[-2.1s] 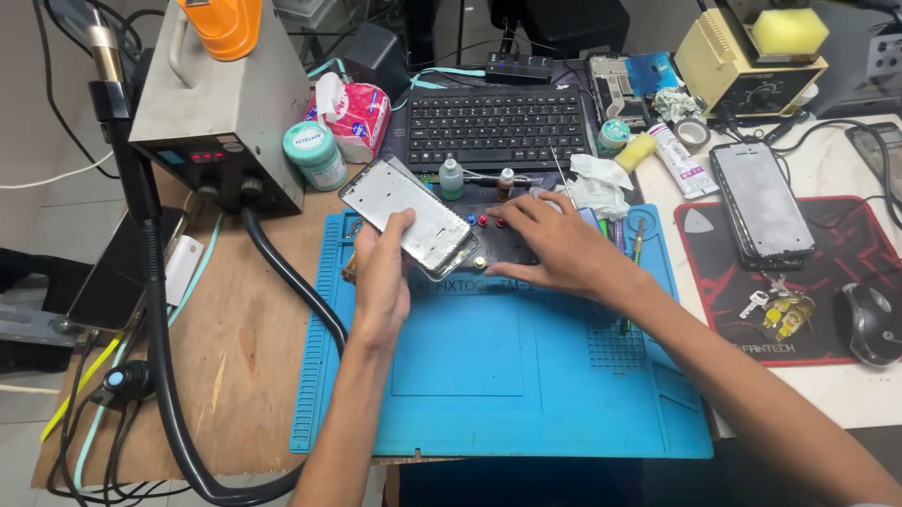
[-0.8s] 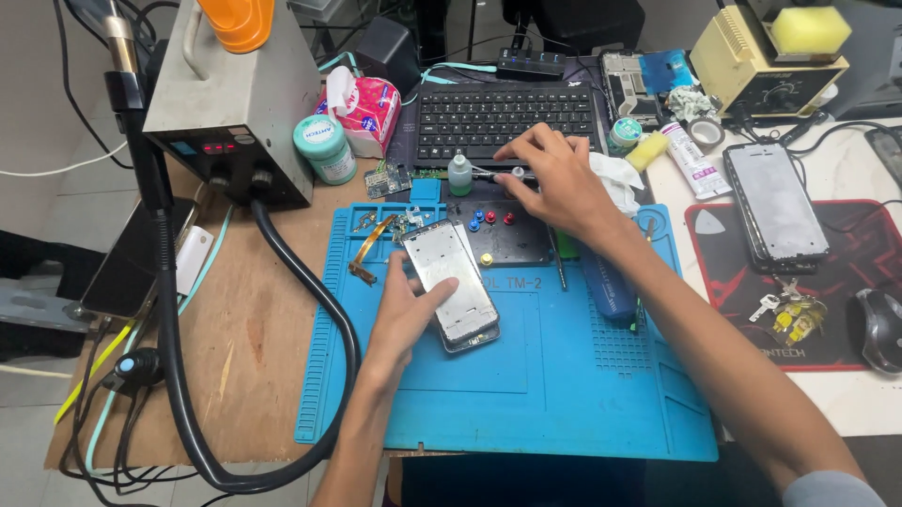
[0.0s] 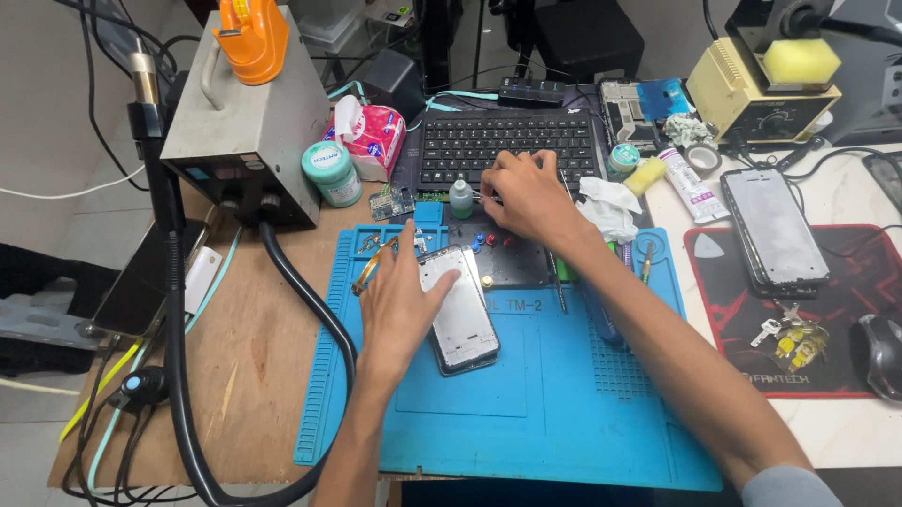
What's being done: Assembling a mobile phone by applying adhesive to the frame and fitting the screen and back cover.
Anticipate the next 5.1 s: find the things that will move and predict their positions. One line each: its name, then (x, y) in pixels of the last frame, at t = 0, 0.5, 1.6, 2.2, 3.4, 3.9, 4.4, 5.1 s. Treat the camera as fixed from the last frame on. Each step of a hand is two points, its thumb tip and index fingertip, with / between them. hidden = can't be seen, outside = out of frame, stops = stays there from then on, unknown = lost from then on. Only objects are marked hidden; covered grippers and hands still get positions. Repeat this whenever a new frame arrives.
clear dropper bottle with green liquid: (461, 199) (465, 193) (470, 171) (475, 179) (449, 185) stops
left hand: (453, 275)/(406, 223) (471, 205)/(464, 180) (485, 173)/(470, 150) (488, 176)/(490, 159) (474, 158)/(469, 173) (477, 160)/(471, 173) (469, 171)/(466, 184) (476, 168)/(467, 176)
right hand: (489, 202)/(490, 197) (493, 187)/(495, 181) (515, 133)/(513, 127) (505, 139)/(505, 123) (480, 157)/(470, 143) (479, 160)/(469, 144) (476, 167)/(465, 155) (475, 170)/(474, 159)

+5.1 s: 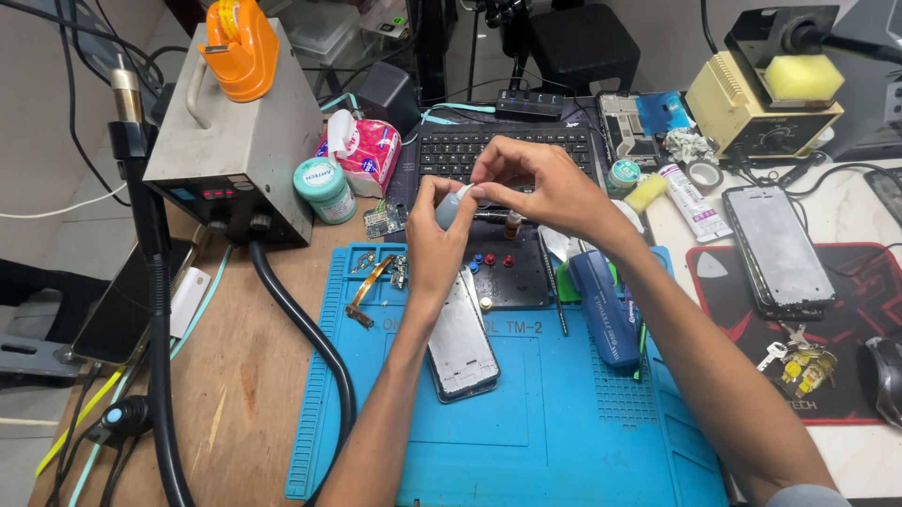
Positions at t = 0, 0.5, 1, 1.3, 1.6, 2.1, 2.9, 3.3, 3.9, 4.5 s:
clear dropper bottle with green liquid: (450, 208) (449, 209) (448, 204) (453, 204) (465, 208) (453, 205) (446, 199) (440, 201) (347, 221) hidden
left hand: (474, 191)/(465, 197) (474, 187)/(458, 195) (464, 181)/(461, 189) (464, 184)/(461, 186) (457, 181)/(462, 185) (466, 187)/(461, 190) (462, 179)/(456, 183) (456, 212)/(451, 186) (293, 210)/(301, 191) (284, 209)/(294, 193)
right hand: (473, 194)/(471, 181) (468, 198)/(475, 191) (460, 184)/(467, 185) (461, 181)/(468, 189) (471, 171)/(474, 182) (463, 190)/(469, 181) (459, 177)/(467, 186) (443, 188)/(444, 176) (340, 202)/(340, 197) (317, 214)/(316, 208)

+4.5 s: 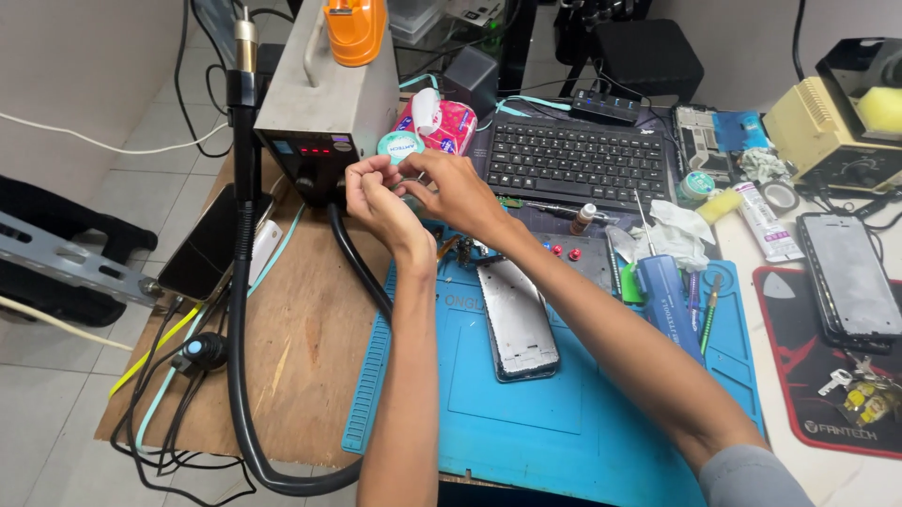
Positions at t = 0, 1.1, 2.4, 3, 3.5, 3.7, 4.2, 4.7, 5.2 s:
small brown dropper bottle: (582, 218) (587, 219) (553, 199) (542, 201) (543, 203) (541, 203) (538, 204) (518, 196) (454, 189)
left hand: (377, 174)/(388, 160) (569, 219)/(574, 199) (569, 193)/(569, 177) (565, 186)/(568, 194) (580, 183)/(579, 196) (576, 183)/(576, 197) (560, 190)/(565, 199) (541, 179)/(554, 189) (392, 149)/(410, 144)
right hand: (402, 184)/(401, 178) (592, 227)/(595, 209) (607, 178)/(606, 162) (590, 180)/(583, 172) (585, 184)/(578, 157) (585, 183)/(579, 158) (575, 188)/(572, 170) (547, 181)/(546, 174) (470, 172)/(469, 169)

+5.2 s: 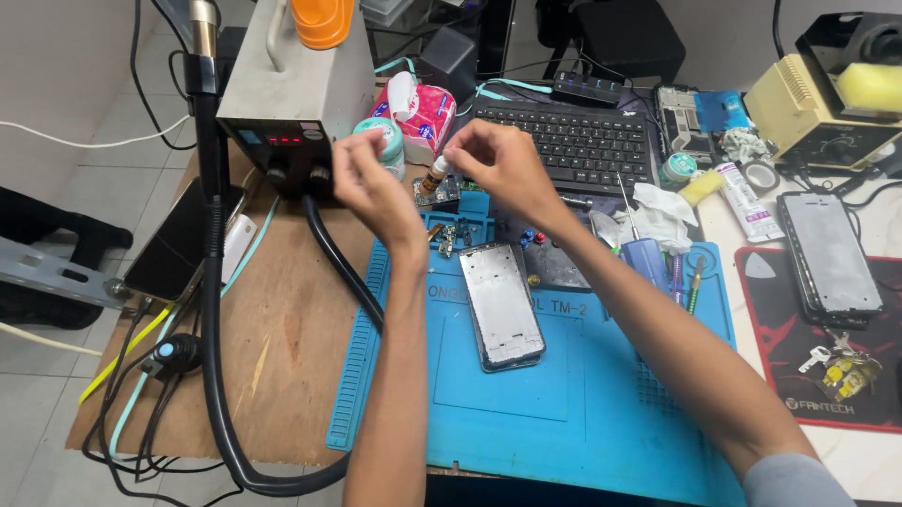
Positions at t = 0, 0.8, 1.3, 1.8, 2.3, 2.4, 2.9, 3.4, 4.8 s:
small brown dropper bottle: (433, 176) (403, 189) stops
left hand: (364, 135)/(384, 129) (300, 163)/(332, 148) (348, 149)/(383, 145) (493, 149)/(500, 149) (578, 180)/(574, 210) (572, 187)/(582, 199) (541, 185)/(519, 209) (537, 202)/(519, 222) outside
right hand: (448, 157)/(447, 155) (426, 166)/(422, 138) (452, 188)/(446, 173) (512, 214)/(511, 205) (585, 235)/(593, 240) (593, 236)/(596, 237) (565, 263)/(569, 255) (530, 294)/(525, 280) outside

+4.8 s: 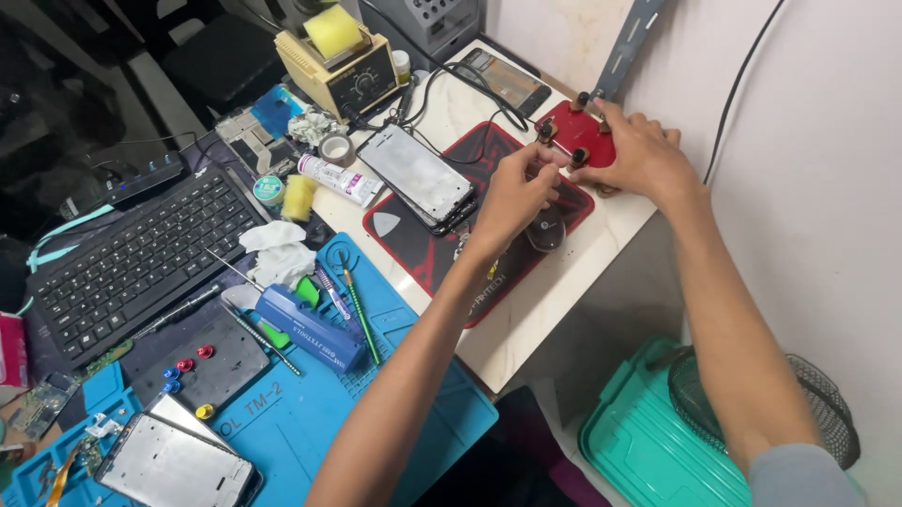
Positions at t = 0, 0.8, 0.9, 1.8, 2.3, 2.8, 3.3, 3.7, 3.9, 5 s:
red phone: (581, 138) (542, 139) (487, 148) (73, 414) (94, 410) (71, 427) (57, 442) (40, 436) (42, 423) (142, 347)
brass screw clamp with black knob: (605, 127) (573, 114) (515, 127) (100, 366) (134, 359) (130, 369) (142, 346) (194, 253) (221, 260) (214, 271)
brass screw clamp with black knob: (579, 103) (535, 75) (478, 88) (84, 312) (119, 312) (107, 321) (106, 330) (84, 330) (80, 321) (173, 262)
brass screw clamp with black knob: (545, 132) (494, 130) (440, 150) outside (29, 411) (12, 427) outside outside outside (70, 332)
blue handheld rotary tool: (310, 328) (310, 328) (310, 328) (310, 328) (310, 328) (310, 328) (310, 328) (310, 328) (310, 328) (353, 262)
left hand: (549, 166)/(568, 167) (521, 163)/(519, 158) (478, 170)/(475, 141) (101, 346)/(113, 329) (132, 348)/(137, 330) (122, 357)/(128, 334) (96, 360)/(129, 329) (82, 368)/(113, 334) (79, 356)/(109, 324) (174, 300)/(195, 275)
right hand: (568, 177)/(597, 103) (541, 189)/(558, 94) (502, 200)/(503, 108) (115, 345)/(144, 330) (178, 345)/(164, 336) (170, 352)/(149, 339) (187, 326)/(168, 320) (217, 237)/(207, 228) (237, 254)/(231, 248) (335, 255)/(334, 189)

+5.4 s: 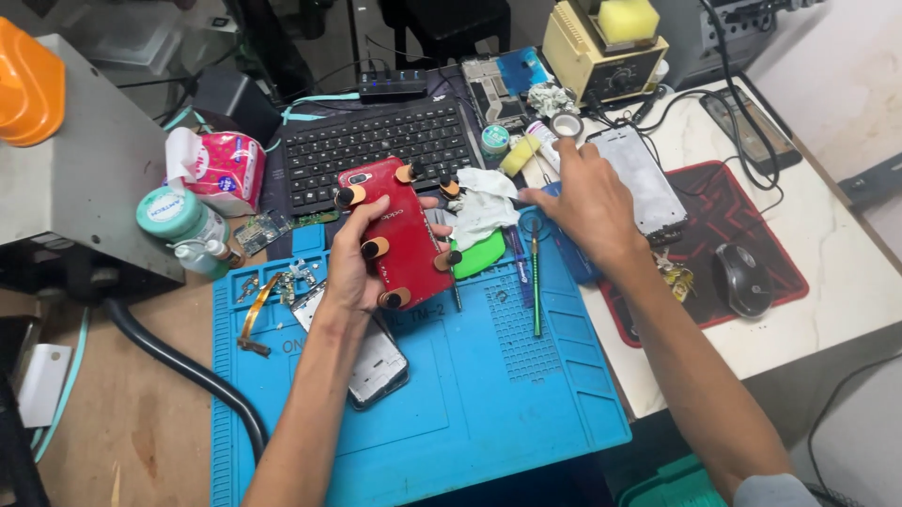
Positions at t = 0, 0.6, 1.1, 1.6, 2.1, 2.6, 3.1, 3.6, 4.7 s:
red phone: (397, 234) (388, 251) (388, 252) (370, 246) (375, 252) (414, 273) (408, 275) (406, 270) (332, 227)
brass screw clamp with black knob: (407, 173) (402, 194) (410, 192) (438, 182) (432, 194) hidden hidden hidden hidden
brass screw clamp with black knob: (350, 196) (353, 207) (355, 209) (327, 203) (332, 206) (397, 221) (394, 220) (390, 214) (413, 202)
left hand: (391, 201)/(418, 197) (371, 211)/(419, 219) (379, 211)/(421, 224) (351, 209)/(408, 213) (345, 208)/(406, 205) (415, 241)/(442, 257) (409, 243)/(432, 258) (404, 235)/(430, 248) (283, 199)/(340, 186)
right hand: (527, 200)/(558, 149) (402, 200)/(411, 190) (410, 204)/(418, 169) (438, 185)/(441, 173) (425, 185)/(429, 175) (405, 213)/(426, 226) (403, 221)/(417, 216) (402, 226)/(399, 192) (421, 204)/(415, 192)

